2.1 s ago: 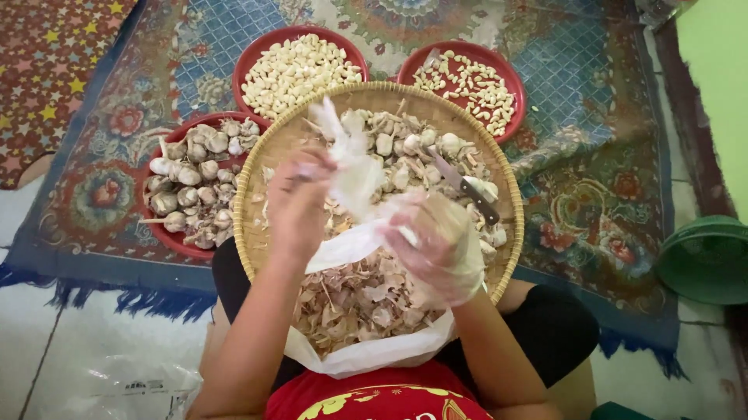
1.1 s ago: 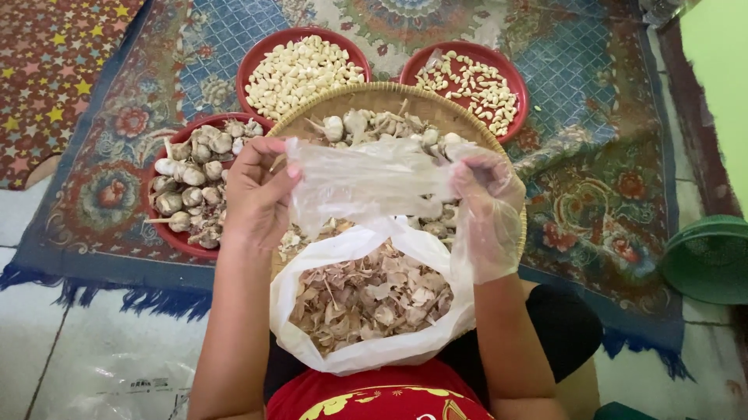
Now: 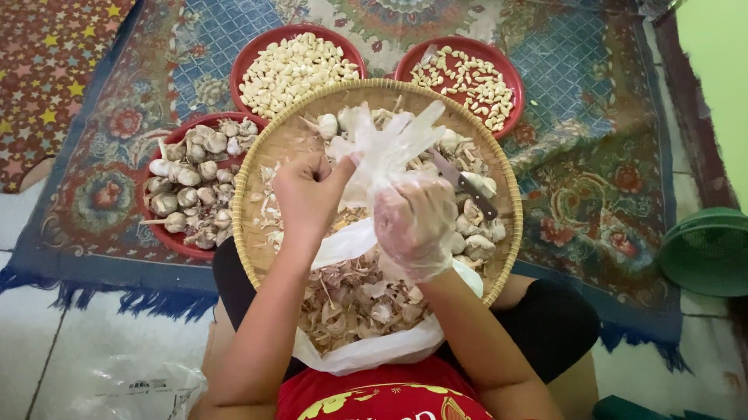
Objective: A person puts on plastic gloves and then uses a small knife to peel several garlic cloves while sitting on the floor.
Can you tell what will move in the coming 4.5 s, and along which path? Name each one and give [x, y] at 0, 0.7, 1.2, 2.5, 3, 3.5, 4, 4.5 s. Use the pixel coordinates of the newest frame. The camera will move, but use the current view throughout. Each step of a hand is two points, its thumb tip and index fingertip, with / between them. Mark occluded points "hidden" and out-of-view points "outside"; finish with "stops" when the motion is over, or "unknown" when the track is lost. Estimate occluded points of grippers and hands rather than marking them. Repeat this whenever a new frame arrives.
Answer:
clear plastic glove: [383, 152] [342, 111] [351, 120] [374, 144] [367, 144] [369, 150] [367, 160] [365, 153]
left hand: [352, 156]/[324, 189] [360, 168]/[380, 174] [361, 186]/[386, 178] [321, 155]/[325, 126] [337, 161]/[332, 122] [328, 151]/[329, 122] [334, 144]/[347, 129] [323, 138]/[338, 108]
right hand: [379, 185]/[384, 196] [375, 197]/[405, 168] [372, 190]/[392, 162] [343, 208]/[340, 214] [357, 209]/[351, 215] [348, 218]/[346, 226] [347, 229]/[346, 233] [342, 232]/[341, 237]

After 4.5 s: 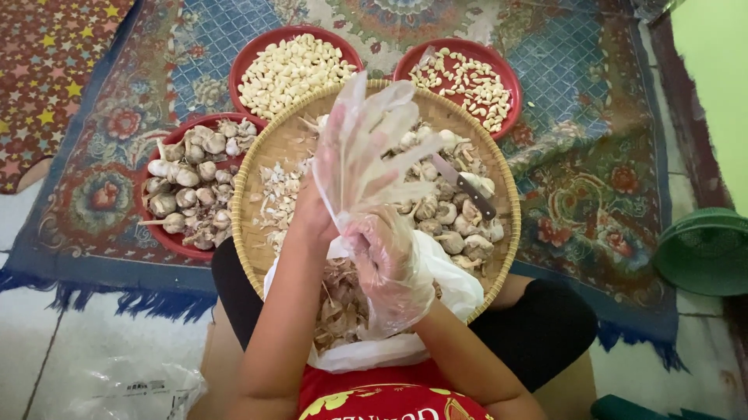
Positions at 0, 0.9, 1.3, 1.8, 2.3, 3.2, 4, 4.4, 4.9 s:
clear plastic glove: [365, 152] [321, 132] [331, 130] [321, 134] [331, 143] [364, 158] [394, 182] [382, 164] [368, 161]
left hand: [323, 137]/[337, 107] [378, 151]/[388, 111] [387, 154]/[414, 123] [353, 121]/[361, 89] [367, 142]/[358, 99] [407, 194]/[428, 158] [382, 235]/[432, 223] [394, 220]/[433, 187] [400, 204]/[430, 182]
right hand: [343, 230]/[341, 235] [358, 189]/[372, 165] [372, 170]/[376, 168] [368, 199]/[379, 180] [377, 190]/[377, 196] [468, 134]/[467, 132] [445, 120]/[447, 131] [492, 108]/[506, 58] [436, 149]/[433, 136]

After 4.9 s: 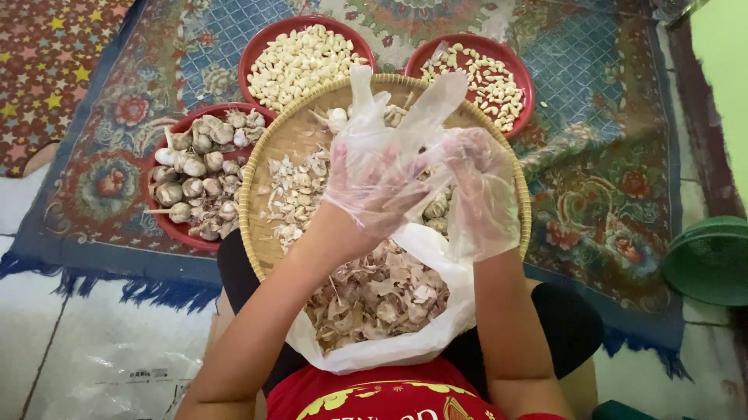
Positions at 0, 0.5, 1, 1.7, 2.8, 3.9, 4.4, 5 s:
clear plastic glove: [380, 161] [379, 165] [362, 161] [347, 147] [334, 158] [336, 164] [340, 166] [351, 181]
left hand: [411, 206]/[444, 185] [393, 211]/[418, 182] [390, 202]/[405, 166] [382, 176]/[359, 124] [281, 155]/[323, 119] [283, 153]/[315, 117] [288, 158]/[327, 121] [300, 163]/[363, 137]
right hand: [449, 152]/[446, 138] [487, 147]/[487, 100] [447, 171]/[449, 169] [381, 211]/[395, 186] [368, 221]/[392, 204] [346, 250]/[353, 244] [346, 248]/[358, 242] [416, 185]/[414, 170]

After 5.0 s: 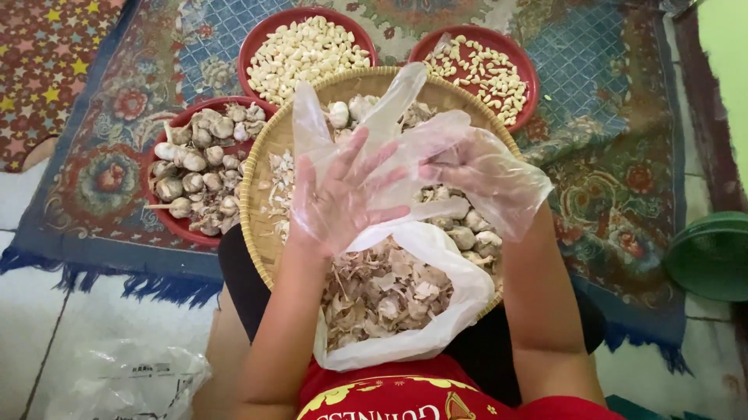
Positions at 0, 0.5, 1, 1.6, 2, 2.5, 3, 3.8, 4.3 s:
clear plastic glove: [351, 175] [351, 175] [347, 144] [341, 142] [334, 151] [334, 156] [336, 154] [333, 151] [314, 131]
left hand: [299, 157]/[362, 130] [298, 159]/[366, 129] [318, 139]/[342, 109] [309, 133]/[335, 110] [325, 142]/[365, 90] [292, 118]/[331, 92] [282, 118]/[343, 79] [281, 112]/[335, 78] [363, 120]/[335, 70]
right hand: [417, 179]/[414, 163] [420, 167]/[409, 139] [334, 195]/[366, 168] [348, 209]/[346, 213] [339, 223]/[339, 225] [338, 228]/[340, 225] [345, 224]/[339, 225] [339, 234]/[325, 222] [365, 195]/[373, 168]

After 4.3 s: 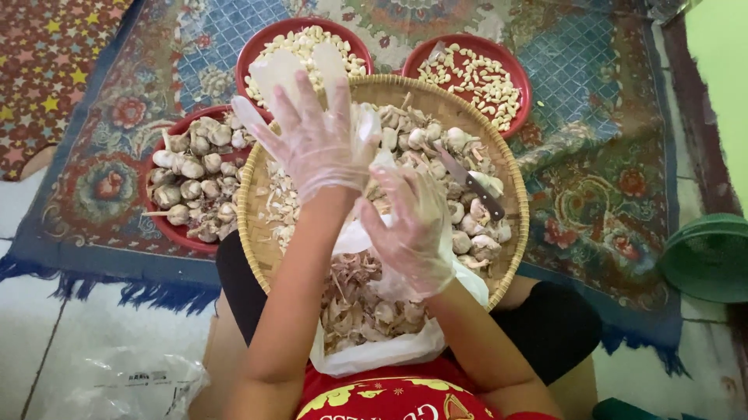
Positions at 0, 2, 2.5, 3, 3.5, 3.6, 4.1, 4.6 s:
clear plastic glove: [313, 134] [343, 140] [352, 124] [339, 129] [324, 150] [323, 154] [327, 183] [315, 205]
left hand: [362, 124]/[334, 74] [378, 146]/[376, 95] [367, 145]/[379, 96] [391, 153]/[395, 66] [385, 130]/[345, 63] [386, 139]/[340, 69] [379, 165]/[341, 77] [263, 220]/[345, 106]
right hand: [363, 197]/[371, 171] [337, 201]/[347, 187] [337, 170]/[331, 154] [350, 263]/[369, 156] [347, 194]/[370, 189] [362, 195]/[363, 206] [321, 257]/[331, 253] [384, 229]/[403, 130]

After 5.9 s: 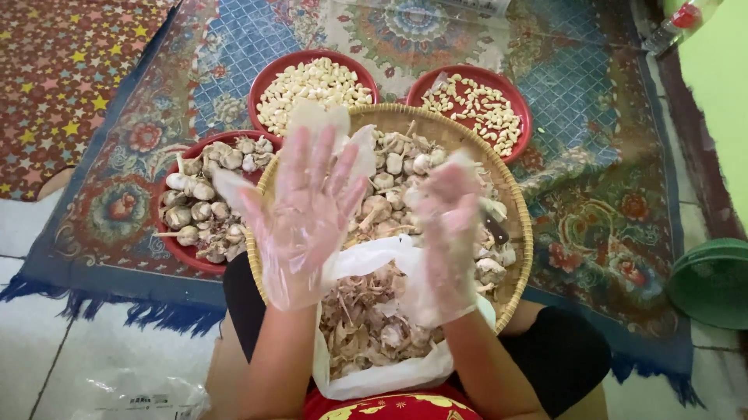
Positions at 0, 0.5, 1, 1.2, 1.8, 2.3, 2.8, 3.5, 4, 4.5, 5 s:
clear plastic glove: [304, 216] [303, 209] [295, 206] [290, 206] [281, 204] [294, 209] [302, 215] [305, 194] [291, 196] [364, 275] [383, 307]
left hand: [240, 188]/[300, 129] [218, 179]/[294, 108] [208, 179]/[264, 107] [190, 191]/[250, 107] [220, 187]/[228, 148] [203, 202]/[247, 122] [181, 225]/[261, 123] [351, 146]/[303, 103] [279, 172]/[301, 128] [416, 251]/[422, 243] [444, 289]/[431, 294]
right hand: [419, 202]/[439, 162] [327, 277]/[332, 291] [338, 256]/[329, 254] [329, 262]/[327, 254] [340, 241]/[352, 226] [322, 251]/[335, 250] [324, 284]/[321, 281] [328, 239]/[330, 235] [310, 288]/[315, 276] [448, 143]/[447, 117] [544, 172]/[481, 117]

